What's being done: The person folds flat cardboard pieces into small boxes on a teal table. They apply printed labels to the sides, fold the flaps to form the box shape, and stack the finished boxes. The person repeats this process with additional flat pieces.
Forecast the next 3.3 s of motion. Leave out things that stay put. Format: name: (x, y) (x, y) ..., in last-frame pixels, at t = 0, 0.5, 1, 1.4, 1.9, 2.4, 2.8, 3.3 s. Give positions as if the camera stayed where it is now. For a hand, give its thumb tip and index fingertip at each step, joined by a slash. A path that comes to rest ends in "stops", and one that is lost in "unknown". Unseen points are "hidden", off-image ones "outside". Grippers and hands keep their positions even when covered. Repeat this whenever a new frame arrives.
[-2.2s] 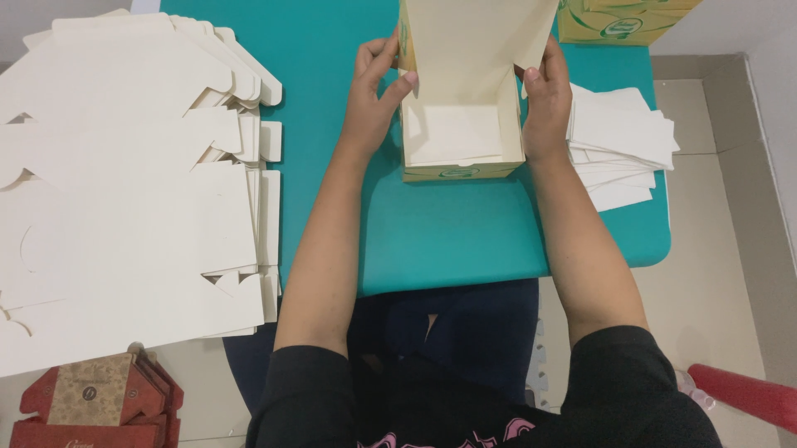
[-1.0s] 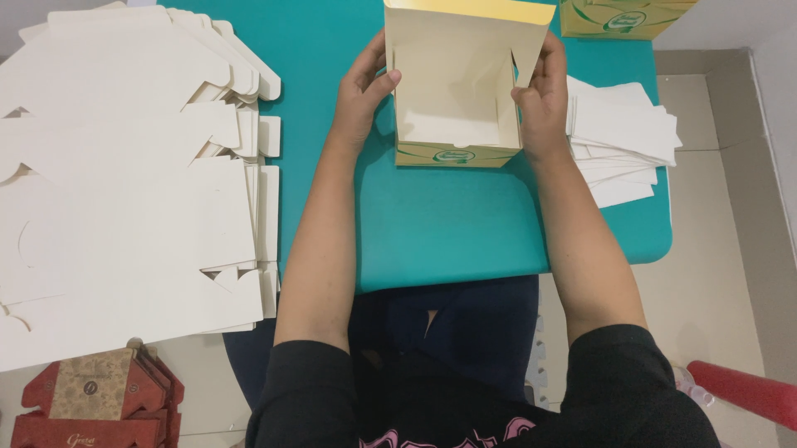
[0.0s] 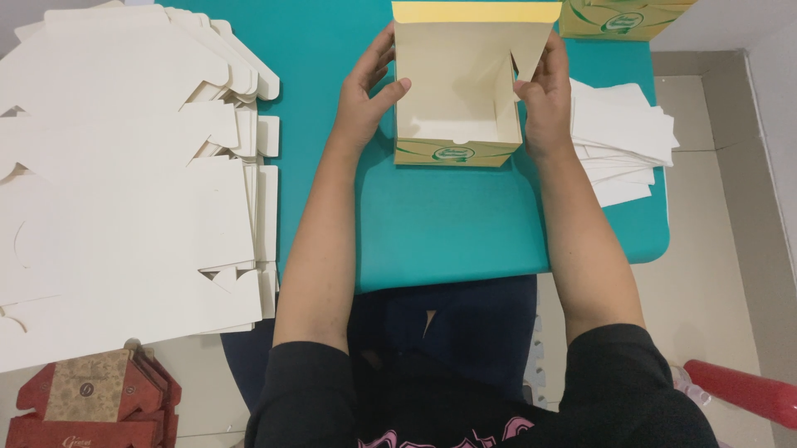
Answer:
yellow snack box: (458, 97) (449, 89) (454, 84) (454, 78) stops
left hand: (406, 80)/(392, 27) (399, 69)/(396, 28) (417, 88)/(411, 46) (425, 102)/(415, 52) (393, 85)/(375, 23) (404, 103)/(377, 30) (404, 106)/(381, 31) (398, 104)/(391, 38)
right hand: (521, 90)/(528, 34) (496, 79)/(513, 30) (510, 84)/(498, 49) (494, 96)/(485, 62) (530, 97)/(540, 18) (514, 106)/(533, 21) (510, 108)/(526, 21) (503, 104)/(519, 23)

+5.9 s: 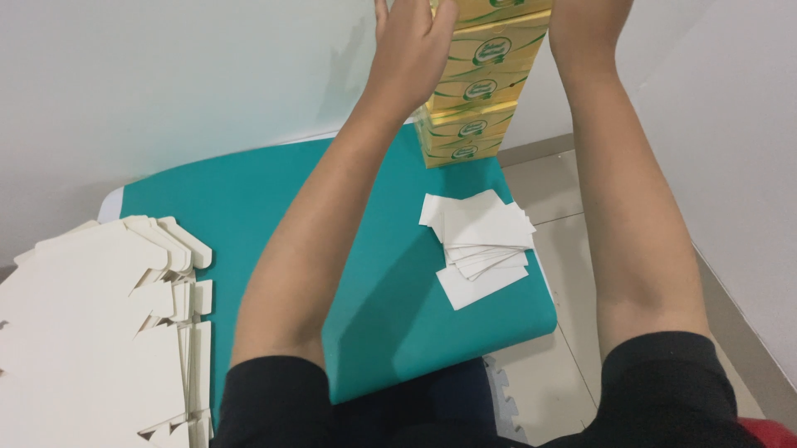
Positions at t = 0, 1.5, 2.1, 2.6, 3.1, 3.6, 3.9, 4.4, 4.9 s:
flat cardboard box blank: (81, 348) (120, 317) (114, 339) (192, 283) (308, 237) (359, 258) (355, 244) stops
left hand: (440, 27)/outside outside outside outside outside/(205, 427) outside/(271, 439) (378, 395)/(364, 343) (377, 381)/(341, 319) (371, 388)/(338, 330)
right hand: (547, 13)/outside (174, 422)/(174, 413) outside (239, 376)/(210, 373) (368, 317)/(339, 315) (420, 355)/(409, 344) (412, 308)/(411, 295) (376, 331)/(368, 309) (371, 334)/(363, 310)

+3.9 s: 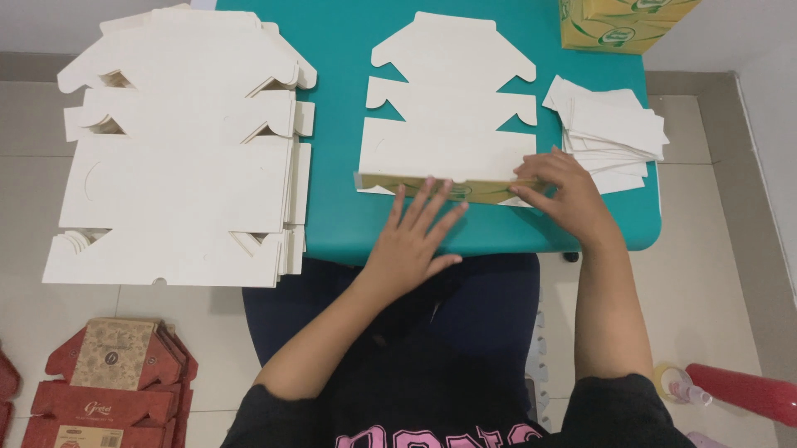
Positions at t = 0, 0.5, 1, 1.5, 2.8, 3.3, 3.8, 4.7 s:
left hand: (464, 261)/(467, 207) (460, 251)/(430, 186) (450, 256)/(429, 193) (453, 256)/(429, 197) (472, 259)/(434, 203) (476, 266)/(451, 199) (462, 253)/(426, 201) (396, 202)/(350, 162)
right hand: (512, 190)/(515, 176) (463, 206)/(459, 183) (458, 207)/(455, 181) (467, 200)/(455, 186) (483, 192)/(481, 205) (464, 206)/(458, 201) (486, 189)/(478, 202) (488, 207)/(525, 166)

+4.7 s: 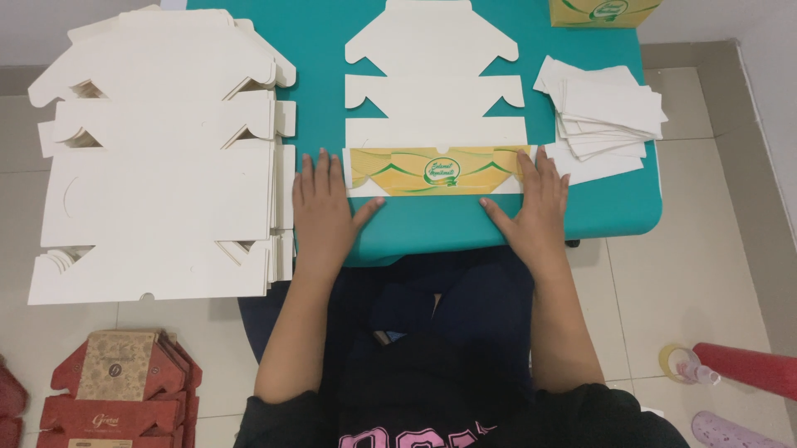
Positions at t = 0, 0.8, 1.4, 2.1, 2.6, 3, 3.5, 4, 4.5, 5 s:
flat cardboard box blank: (436, 109) (455, 139) (434, 110) (428, 118) stops
left hand: (385, 200)/(335, 161) (363, 175)/(352, 166) (402, 112)/(364, 91) (449, 202)/(436, 168) (440, 202)/(435, 167) (438, 198)/(435, 165) (447, 194)/(433, 167) (402, 179)/(368, 153) (393, 173)/(338, 122) (380, 166)/(324, 123)
right hand: (481, 199)/(518, 155) (543, 196)/(594, 155) (449, 202)/(457, 165) (444, 181)/(452, 163) (446, 181)/(447, 155) (442, 185)/(436, 163) (474, 168)/(475, 162) (445, 171)/(471, 131) (451, 170)/(484, 120) (466, 160)/(487, 137)

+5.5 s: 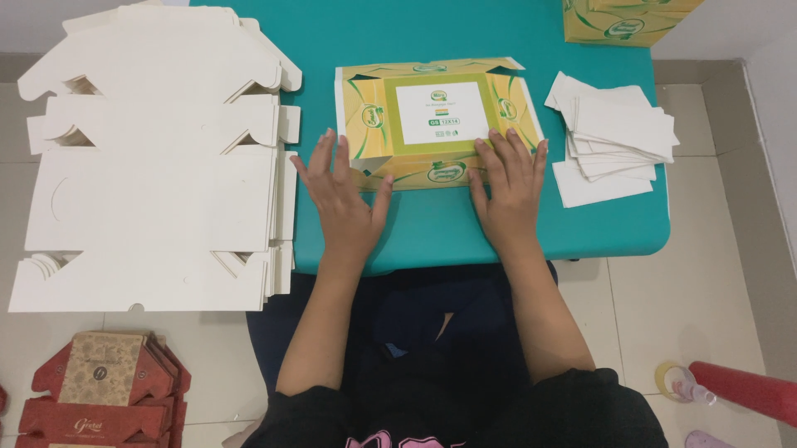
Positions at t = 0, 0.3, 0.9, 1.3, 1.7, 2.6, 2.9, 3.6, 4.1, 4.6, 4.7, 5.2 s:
flat cardboard box blank: (440, 121) (435, 106) (436, 107) (435, 106) (433, 106) (435, 107) (434, 106) (461, 120) (535, 71) (558, 103) (499, 133) (465, 146)
left hand: (395, 175)/(351, 141) (427, 205)/(422, 183) (427, 202)/(422, 186) (423, 203)/(423, 186) (426, 204)/(424, 186) (392, 175)/(382, 184) (397, 181)/(367, 154) (398, 186)/(381, 159) (399, 186)/(376, 147) (349, 182)/(338, 160) (343, 182)/(348, 160) (341, 203)/(349, 187)
right hand: (471, 167)/(475, 142) (465, 171)/(466, 161) (465, 176)/(463, 182) (502, 165)/(493, 175) (477, 171)/(477, 181) (462, 180)/(458, 168) (517, 147)/(534, 116) (564, 104)/(548, 93) (667, 86)/(681, 70) (492, 167)/(460, 158) (451, 192)/(421, 176) (374, 232)/(383, 195)

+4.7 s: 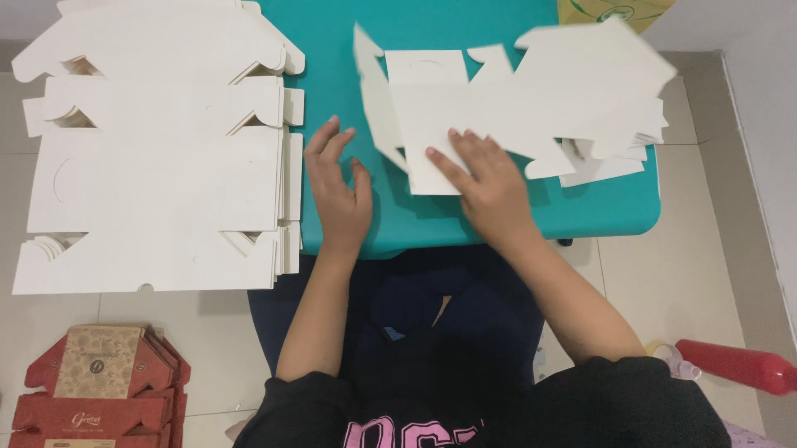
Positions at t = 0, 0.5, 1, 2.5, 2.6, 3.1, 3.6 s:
flat cardboard box blank: (504, 109) (469, 125) (471, 122) (473, 127) (474, 128) (475, 125) (473, 122)
left hand: (353, 160)/(358, 137) (348, 184)/(356, 167) (353, 167)/(348, 148) (376, 188)/(373, 173) (379, 188)/(374, 174) (375, 201)/(379, 174) (374, 201)/(379, 175)
right hand: (458, 169)/(429, 153) (382, 211)/(389, 175) (372, 201)/(378, 164) (387, 184)/(386, 171) (389, 194)/(386, 174) (430, 217)/(433, 178) (456, 166)/(462, 142)

